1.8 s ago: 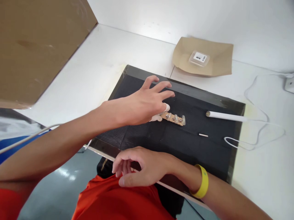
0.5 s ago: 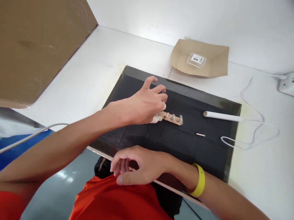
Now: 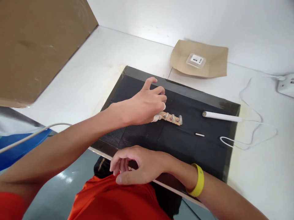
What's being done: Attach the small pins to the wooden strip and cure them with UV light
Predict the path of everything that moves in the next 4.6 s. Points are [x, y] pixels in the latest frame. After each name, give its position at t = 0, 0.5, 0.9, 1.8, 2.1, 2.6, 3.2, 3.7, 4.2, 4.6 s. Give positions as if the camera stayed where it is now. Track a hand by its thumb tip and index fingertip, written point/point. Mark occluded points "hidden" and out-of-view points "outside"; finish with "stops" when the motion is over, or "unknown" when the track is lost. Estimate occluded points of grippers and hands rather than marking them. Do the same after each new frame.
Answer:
white corded UV light pen: [221, 117] [221, 117] [221, 117] [221, 117] [221, 117] [221, 117] [221, 117] [221, 117] [222, 112] [255, 135]
left hand: [155, 110]/[153, 113] [155, 111]/[155, 115] [155, 113]/[154, 117] [138, 103]/[133, 110] [142, 102]/[136, 105] [134, 109]/[134, 102] [135, 110]/[130, 99] [138, 112]/[136, 97] [135, 108]/[129, 92] [144, 121]/[141, 106]
right hand: [113, 190]/[113, 174] [114, 190]/[113, 175] [113, 189]/[113, 174] [113, 190]/[111, 174] [113, 187]/[111, 171] [111, 212]/[109, 183] outside/[186, 186] [238, 124]/[233, 114] [232, 113]/[221, 113] [259, 144]/[246, 125]

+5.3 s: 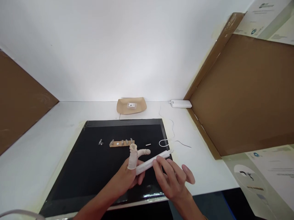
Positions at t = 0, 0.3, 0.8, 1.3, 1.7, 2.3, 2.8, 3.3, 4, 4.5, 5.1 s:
white corded UV light pen: [153, 162] [151, 159] [154, 169] [162, 163] [157, 166] [154, 165] [154, 164] [151, 166] [146, 172] [145, 178] [142, 180]
small clear-tipped pin: [101, 142] [101, 142] [101, 142] [101, 142] [103, 144] [103, 145] [102, 146] [102, 146] [121, 170] [121, 172] [119, 165]
left hand: [136, 149]/[144, 179] [137, 150]/[138, 178] [139, 163]/[135, 167] [101, 151]/[98, 144] [103, 145]/[104, 143] [103, 145]/[104, 145] [102, 147]/[105, 144] [102, 147]/[104, 146] [124, 172]/[125, 172] [124, 173]/[125, 173] [122, 163]/[122, 163]
right hand: [156, 167]/[148, 163] [159, 169]/[161, 167] [144, 169]/[148, 163] [155, 162]/[160, 159] [150, 166]/[156, 164] [147, 164]/[153, 163] [146, 163]/[152, 162] [143, 165]/[150, 164] [135, 172]/[141, 169] [136, 178]/[140, 174] [134, 175]/[140, 172]

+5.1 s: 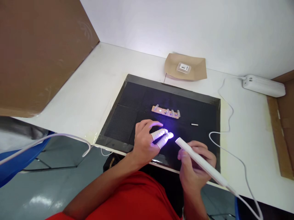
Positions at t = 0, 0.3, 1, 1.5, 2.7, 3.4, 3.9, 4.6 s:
white corded UV light pen: [201, 162] [193, 165] [203, 151] [199, 148] [208, 172] [191, 171] [179, 169] [182, 165]
small clear-tipped pin: [168, 133] [169, 130] [165, 137] [162, 155] [166, 150] [167, 132] [163, 128] [163, 129]
left hand: [168, 132]/[167, 131] [168, 129]/[166, 128] [163, 137]/[164, 134] [160, 159]/[163, 157] [163, 149]/[166, 142] [167, 132]/[164, 130] [164, 128]/[162, 126] [162, 128]/[162, 126]
right hand: [182, 149]/[193, 150] [175, 150]/[185, 153] [183, 147]/[191, 144] [182, 152]/[188, 146] [185, 165]/[194, 163] [172, 153]/[184, 159] [164, 152]/[174, 154] [165, 148]/[176, 152]

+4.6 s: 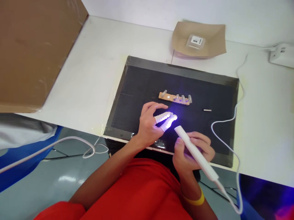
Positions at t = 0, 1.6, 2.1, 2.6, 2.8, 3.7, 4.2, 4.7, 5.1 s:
white corded UV light pen: [196, 153] outside hidden hidden hidden hidden hidden hidden hidden
small clear-tipped pin: [173, 116] [190, 77] outside outside outside outside outside outside hidden
left hand: [172, 116]/[171, 114] [188, 79]/[194, 76] outside outside outside [238, 0]/outside outside outside unknown
right hand: [176, 136]/[190, 140] [242, 82]/[266, 68] unknown

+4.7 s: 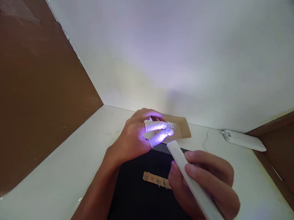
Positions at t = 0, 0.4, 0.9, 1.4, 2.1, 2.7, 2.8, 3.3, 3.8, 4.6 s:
white corded UV light pen: [195, 186] [191, 186] [190, 185] [191, 186] [209, 190] [202, 201] [205, 194] [189, 195] [202, 202] [217, 207]
small clear-tipped pin: [168, 128] [171, 129] [172, 130] [171, 129] [167, 133] [167, 139] [165, 137] [162, 139] [163, 141] [164, 143]
left hand: [167, 130]/[167, 126] [170, 130]/[168, 125] [171, 131]/[171, 127] [171, 131]/[172, 129] [168, 136]/[170, 134] [169, 145]/[169, 139] [167, 143]/[168, 140] [164, 145]/[162, 141] [161, 144]/[163, 141] [162, 145]/[164, 143]
right hand: [173, 160]/[180, 173] [173, 158]/[180, 172] [173, 158]/[180, 175] [174, 156]/[181, 174] [173, 163]/[191, 174] [166, 168]/[185, 183] [166, 165]/[185, 182] [166, 170]/[174, 185] [174, 165]/[186, 178] [178, 171]/[190, 183]

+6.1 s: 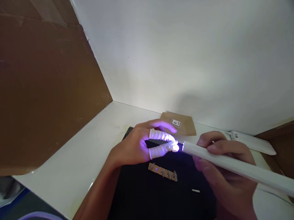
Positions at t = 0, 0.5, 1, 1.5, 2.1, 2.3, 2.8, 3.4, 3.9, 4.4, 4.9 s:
white corded UV light pen: [237, 167] [236, 162] [237, 167] [212, 178] [193, 181] [198, 181] [243, 171] [231, 165] [237, 176] [191, 186] [189, 188]
small clear-tipped pin: [174, 144] [173, 155] [173, 153] [170, 130] [173, 131] [174, 131] [175, 154] [174, 174] [171, 141] [168, 127] [178, 128]
left hand: [174, 148]/[179, 148] [171, 158]/[176, 159] [173, 156]/[176, 155] [169, 132]/[170, 129] [174, 132]/[175, 129] [176, 135]/[175, 133] [172, 158]/[179, 159] [169, 175]/[179, 183] [170, 142]/[174, 141] [167, 128]/[169, 126] [176, 131]/[176, 128]
right hand: [194, 154]/[208, 153] [202, 160]/[211, 160] [200, 163]/[211, 159] [182, 157]/[192, 162] [169, 158]/[180, 168] [174, 162]/[185, 169] [213, 161]/[223, 163] [206, 175]/[213, 167] [196, 166]/[211, 167] [170, 165]/[179, 175] [172, 161]/[176, 175]

